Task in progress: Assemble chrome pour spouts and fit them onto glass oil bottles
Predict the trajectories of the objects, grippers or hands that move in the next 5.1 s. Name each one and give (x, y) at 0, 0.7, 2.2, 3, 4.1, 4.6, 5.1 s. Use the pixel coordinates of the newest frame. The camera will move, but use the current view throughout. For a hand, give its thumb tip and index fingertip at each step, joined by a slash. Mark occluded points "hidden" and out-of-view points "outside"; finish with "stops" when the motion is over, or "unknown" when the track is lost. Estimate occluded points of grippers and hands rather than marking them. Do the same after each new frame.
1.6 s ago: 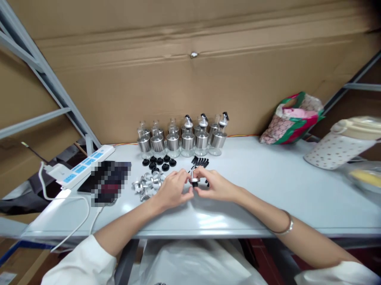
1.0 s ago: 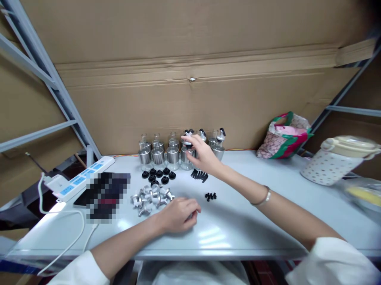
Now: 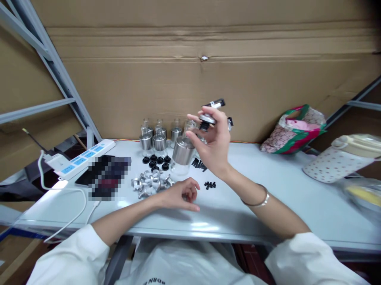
chrome pour spout with black lever and stopper: (208, 116) (225, 137) (198, 148) (194, 152) (197, 155) (198, 158) (195, 158)
glass oil bottle with steel sleeve: (183, 150) (196, 172) (192, 188) (192, 191) stops
left hand: (200, 214)/(199, 192) (189, 206)/(202, 189) (197, 214)/(202, 202) (197, 215)/(204, 202) (201, 214)/(207, 193) (201, 217)/(206, 196) (199, 216)/(203, 197)
right hand: (189, 132)/(202, 105) (205, 151)/(218, 129) (190, 165)/(192, 142) (186, 176)/(190, 150) (186, 180)/(194, 160) (189, 176)/(196, 163) (190, 176)/(196, 159)

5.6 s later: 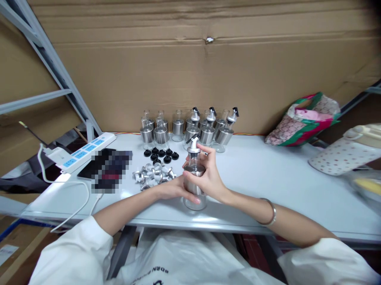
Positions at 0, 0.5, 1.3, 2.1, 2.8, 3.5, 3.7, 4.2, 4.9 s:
chrome pour spout with black lever and stopper: (194, 146) (195, 107) (177, 118) stops
glass oil bottle with steel sleeve: (194, 181) (186, 131) (175, 137) stops
chrome pour spout body: hidden hidden hidden (170, 173) (191, 178) (191, 176) (191, 176) (189, 177) (187, 170)
left hand: (201, 205)/(207, 186) (206, 192)/(204, 183) (205, 192)/(203, 187) (204, 194)/(204, 190) (200, 176)/(196, 172) (195, 169)/(191, 174) (195, 169)/(191, 172) (195, 172)/(189, 173) (189, 161)/(185, 169)
right hand: (184, 172)/(197, 148) (173, 128)/(198, 100) (169, 133)/(180, 112) (171, 175)/(171, 172) (193, 176)/(186, 173) (195, 176)/(192, 173) (195, 175)/(193, 174) (194, 175)/(195, 174) (193, 178)/(195, 174)

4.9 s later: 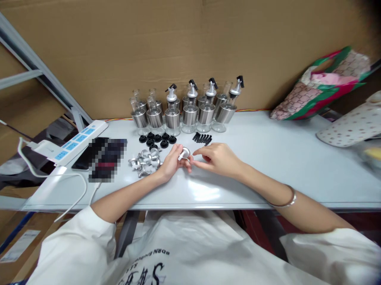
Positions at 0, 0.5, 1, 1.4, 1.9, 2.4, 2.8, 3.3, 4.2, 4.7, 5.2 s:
chrome pour spout body: (185, 154) (184, 154) (185, 153) (186, 152) (187, 150) (191, 151) (194, 155) stops
left hand: (186, 144)/(183, 152) (185, 144)/(183, 153) (185, 144)/(183, 151) (186, 145)/(183, 151) (190, 147)/(185, 153) (196, 155)/(186, 152) (199, 164)/(194, 152) (200, 170)/(203, 163) (201, 168)/(202, 161) stops
right hand: (192, 161)/(195, 157) (194, 157)/(196, 154) (192, 161)/(193, 156) (191, 163)/(192, 161) (195, 155)/(193, 157) (199, 150)/(195, 149) (199, 149)/(196, 152) (198, 150)/(200, 155) (206, 154)/(206, 158) (208, 147)/(209, 147) (207, 146)/(209, 146)

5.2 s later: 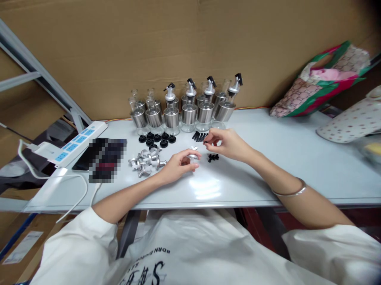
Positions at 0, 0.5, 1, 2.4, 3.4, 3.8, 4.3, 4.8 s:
small black spout fitting: (205, 143) (201, 147) (199, 150) (196, 148) (196, 151) (196, 152) (196, 150) hidden
left hand: (200, 166)/(201, 159) (197, 164)/(198, 160) (196, 163)/(197, 161) (192, 163)/(186, 158) (186, 165)/(183, 161) (185, 166)/(183, 161) (187, 163)/(184, 157) (187, 163)/(190, 157)
right hand: (207, 145)/(208, 145) (199, 150)/(200, 146) (198, 151)/(202, 153) (199, 150)/(196, 150) (197, 154)/(198, 156) (196, 154)/(197, 157) (196, 152)/(199, 154) (197, 155)/(197, 157)

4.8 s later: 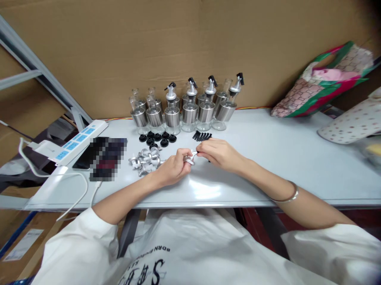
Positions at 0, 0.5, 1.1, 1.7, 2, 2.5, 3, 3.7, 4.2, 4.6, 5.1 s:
chrome pour spout body: (190, 158) (191, 158) (194, 148) (195, 147) (202, 144) (201, 148) (203, 145) (202, 149) (202, 150) (202, 139) (198, 143)
black ribbed stopper: hidden hidden hidden (165, 142) (180, 143) (193, 153) (191, 148) (189, 145) stops
left hand: (188, 162)/(190, 157) (187, 162)/(194, 157) (159, 137)/(160, 139) (162, 141)/(163, 143) (174, 145)/(176, 146) (184, 155)/(188, 158) (182, 151)/(183, 152) (180, 149)/(181, 150) (180, 150)/(181, 152) (177, 148)/(179, 149) (176, 149)/(179, 150)
right hand: (197, 155)/(198, 156) (196, 154)/(199, 160) (199, 147)/(197, 149) (200, 146)/(197, 147) (202, 136)/(204, 143) (199, 143)/(198, 147) (205, 136)/(203, 141) (206, 140)/(203, 145) (205, 144)/(201, 148) (208, 134)/(206, 136) (201, 141)/(201, 141)

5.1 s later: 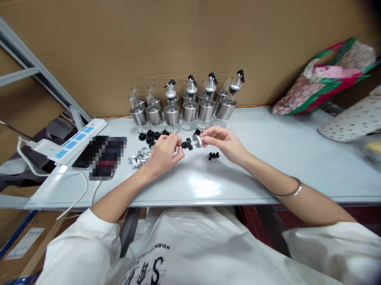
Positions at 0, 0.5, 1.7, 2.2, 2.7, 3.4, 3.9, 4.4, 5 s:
chrome pour spout body: (198, 141) (197, 143) (199, 153) (193, 154) (190, 149) (191, 150) (192, 152) stops
black ribbed stopper: (188, 144) (189, 146) (196, 158) (192, 159) (191, 154) (192, 155) stops
left hand: (176, 147)/(179, 148) (179, 150)/(181, 152) (195, 165)/(194, 153) (190, 166)/(190, 156) (191, 160)/(184, 154) (193, 162)/(186, 154) (195, 164)/(187, 158) (198, 165)/(189, 159) (194, 158)/(188, 160)
right hand: (201, 139)/(201, 139) (201, 142)/(202, 140) (202, 151)/(198, 151) (197, 152)/(192, 146) (196, 162)/(187, 147) (197, 162)/(187, 148) (200, 163)/(192, 156) (201, 163)/(196, 157) (200, 159)/(193, 153)

